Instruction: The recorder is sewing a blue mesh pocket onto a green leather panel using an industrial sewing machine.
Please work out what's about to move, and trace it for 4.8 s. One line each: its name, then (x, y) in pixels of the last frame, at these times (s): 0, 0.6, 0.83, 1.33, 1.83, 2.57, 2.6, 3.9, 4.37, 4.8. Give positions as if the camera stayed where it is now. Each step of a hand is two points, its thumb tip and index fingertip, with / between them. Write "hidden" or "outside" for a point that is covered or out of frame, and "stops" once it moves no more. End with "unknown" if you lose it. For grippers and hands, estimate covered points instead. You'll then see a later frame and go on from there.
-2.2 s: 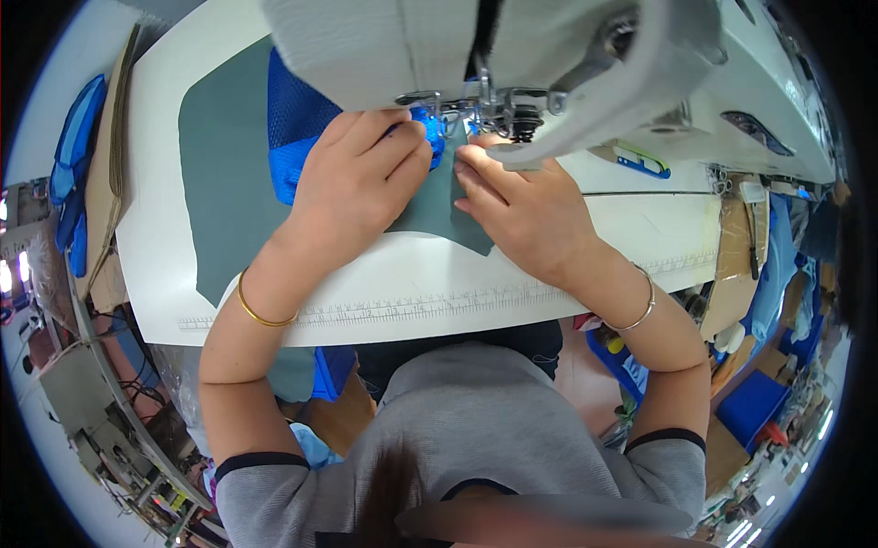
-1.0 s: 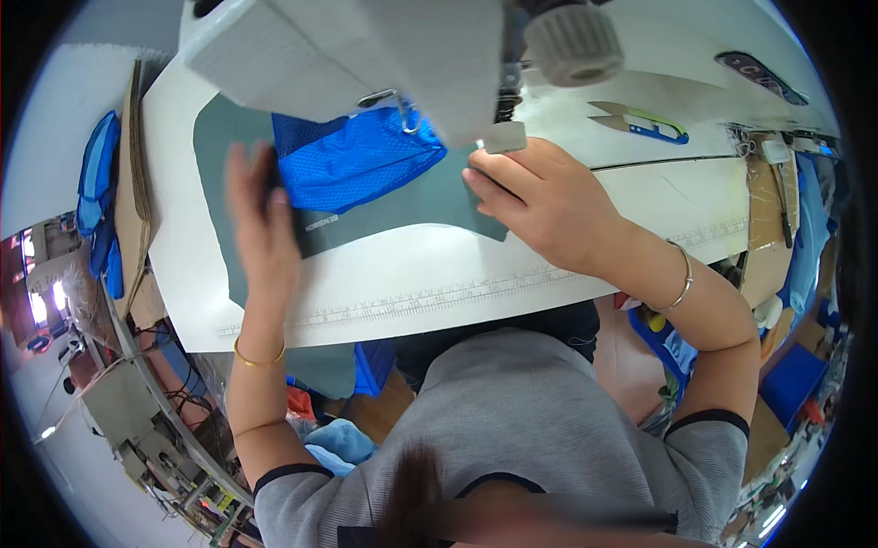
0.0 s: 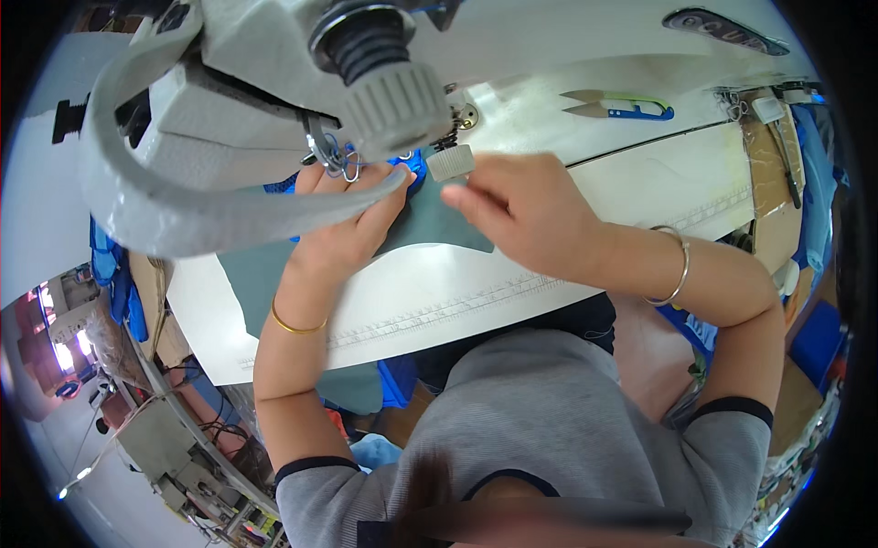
green leather panel: (261, 274) (259, 258) (260, 262) (256, 246) (271, 272) (278, 290) (278, 291) (280, 278) (263, 255) (271, 274)
blue mesh pocket: (285, 188) (385, 145) (395, 161) (292, 215) (284, 200) (288, 210) (286, 211) (295, 192) (298, 203) (398, 147)
blue and green thread snips: (620, 105) (620, 105) (620, 105) (620, 105) (566, 114) (483, 134) (483, 135) (478, 125) (480, 259) (482, 260)
left hand: (401, 184)/(402, 175) (402, 187)/(408, 177) (397, 187)/(412, 161) (405, 189)/(412, 181) (398, 191)/(409, 177) (409, 183)/(414, 172) (410, 182)/(414, 171) (410, 184)/(423, 174) (408, 187)/(412, 173) (408, 185)/(417, 170)
right hand: (454, 203)/(453, 196) (413, 150)/(417, 176) (410, 159)/(420, 175) (462, 205)/(453, 194) (581, 129)/(565, 93) (483, 154)/(472, 146) (480, 154)/(470, 146) (469, 148)/(462, 134) (474, 235)/(450, 211) (478, 230)/(451, 218)

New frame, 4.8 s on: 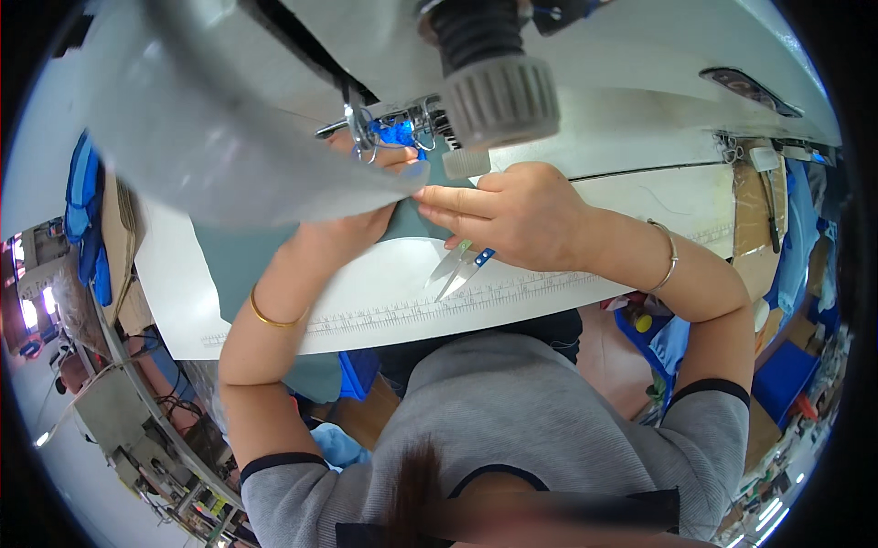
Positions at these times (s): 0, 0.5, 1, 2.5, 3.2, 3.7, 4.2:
green leather panel: (247, 249) (245, 245) (236, 228) (230, 228) (239, 218) stops
blue mesh pocket: (394, 136) (389, 136) (276, 194) hidden (286, 170) (290, 141) (287, 159)
blue and green thread snips: (468, 260) (457, 262) (456, 232) (466, 255) (470, 250) (479, 200) (466, 257)
right hand: (463, 230)/(438, 215) (460, 231)/(418, 210) (449, 207)/(438, 180) (466, 232)/(449, 197) (465, 218)/(451, 191) (474, 224)/(474, 176) (470, 235)/(445, 207)

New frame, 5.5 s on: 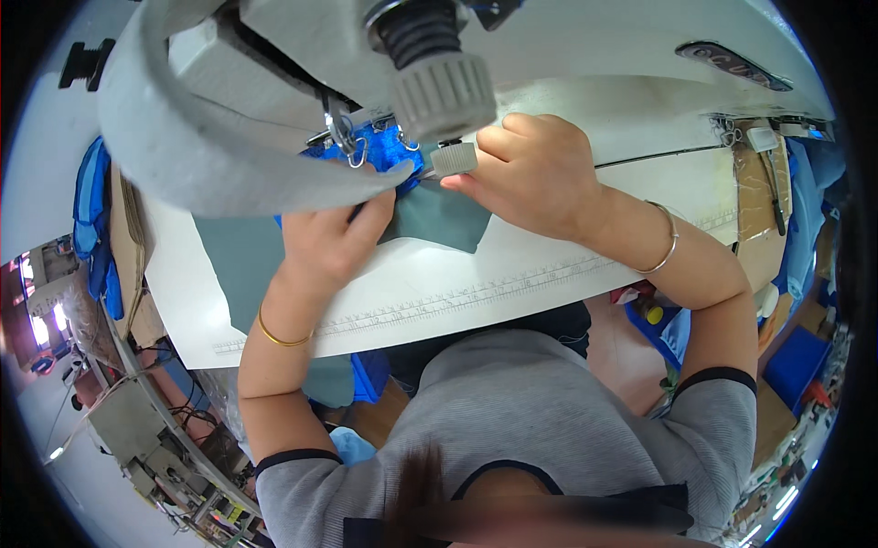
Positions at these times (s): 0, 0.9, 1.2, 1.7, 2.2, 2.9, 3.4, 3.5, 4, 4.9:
green leather panel: (250, 249) (252, 260) (256, 263) (259, 262) (260, 260) (247, 235) (249, 231) (251, 233) (251, 234) (260, 223)
blue mesh pocket: (370, 148) (282, 178) (282, 187) (286, 193) (286, 186) (291, 183) (302, 174) (299, 173) (300, 175) (311, 140)
blue and green thread snips: (442, 175) (450, 186) (442, 190) (445, 186) (458, 159) (465, 257) (451, 147) (454, 153) (469, 185) (491, 236)
left hand: (385, 193)/(380, 185) (398, 197)/(394, 186) (400, 196)/(398, 183) (399, 197)/(405, 179) (400, 200)/(405, 179) (400, 203)/(408, 184) (412, 205)/(412, 188) (409, 202)/(411, 187) (411, 198)/(411, 189) (411, 204)/(405, 195)
right hand: (457, 186)/(487, 174) (456, 205)/(466, 172) (454, 213)/(463, 183) (463, 204)/(475, 175) (457, 174)/(484, 163) (463, 225)/(442, 210) (481, 165)/(473, 135) (479, 155)/(474, 126) (461, 154)/(457, 134) (487, 215)/(455, 195)

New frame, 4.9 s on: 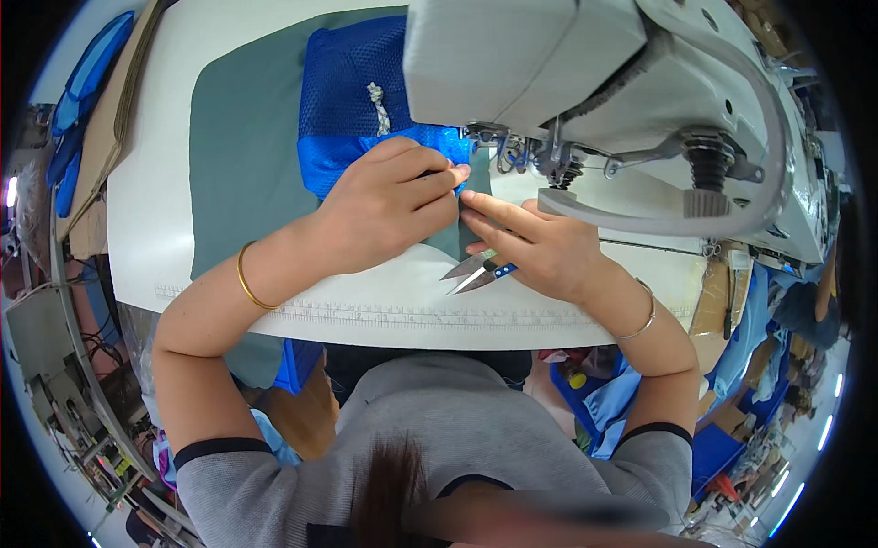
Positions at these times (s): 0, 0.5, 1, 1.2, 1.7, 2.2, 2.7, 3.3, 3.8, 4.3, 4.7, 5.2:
green leather panel: (268, 171) (271, 150) (261, 154) (264, 151) (264, 151) (276, 139) (276, 139) (331, 169) (346, 288) (343, 278) (348, 282) (354, 286)
blue mesh pocket: (364, 110) (363, 86) (331, 126) (332, 126) (337, 115) (362, 82) (364, 76) (375, 96) (388, 183) (378, 201) (383, 200) (388, 204)
blue and green thread snips: (488, 269) (488, 241) (474, 242) (474, 244) (476, 242) (483, 231) (483, 224) (484, 243) (483, 256) (526, 213) (488, 185) (485, 189)
left hand: (433, 213)/(435, 203) (433, 194)/(439, 179) (424, 187)/(441, 170) (422, 183)/(441, 171) (425, 184)/(443, 172) (435, 185)/(442, 170) (438, 171)/(442, 158) (334, 79)/(345, 54) (372, 180)/(362, 128) (434, 146)/(422, 129) (428, 124)/(419, 116) (442, 180)/(455, 157)
right hand: (489, 247)/(472, 220) (494, 223)/(475, 193) (485, 220)/(478, 211) (487, 222)/(481, 216) (484, 221)/(475, 209) (507, 216)/(467, 182) (509, 206)/(465, 170) (487, 216)/(466, 194) (508, 223)/(482, 199) (494, 201)/(469, 190) (446, 176)/(444, 184) (442, 188)/(440, 208)

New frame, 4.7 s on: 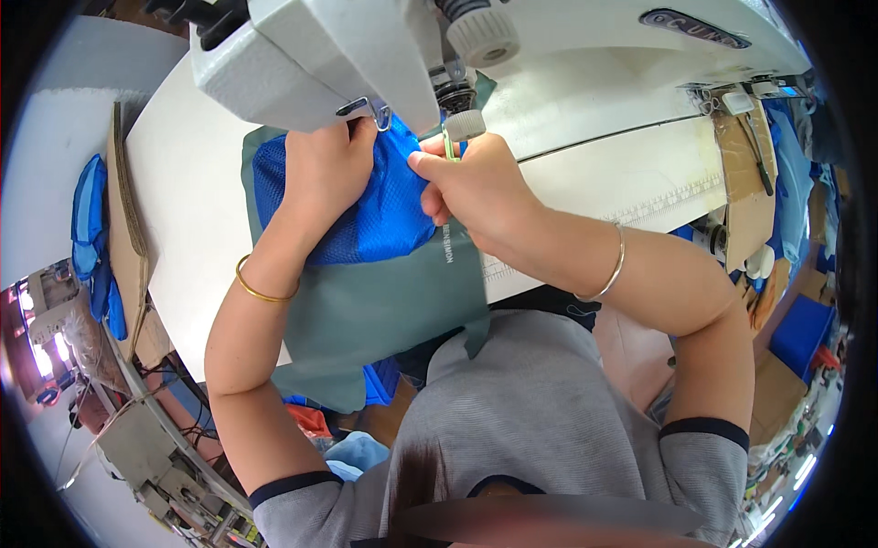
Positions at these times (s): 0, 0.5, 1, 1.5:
blue mesh pocket: (370, 199) (373, 201) (344, 194) (351, 197)
blue and green thread snips: (451, 144) (452, 148) (483, 232) (459, 289)
left hand: (377, 118)/(369, 116) (407, 159)/(407, 134) (406, 171)/(405, 134) (401, 172)/(407, 130)
right hand: (410, 154)/(415, 162) (414, 166)/(420, 184) (446, 223)/(442, 221) (473, 262)/(447, 220)

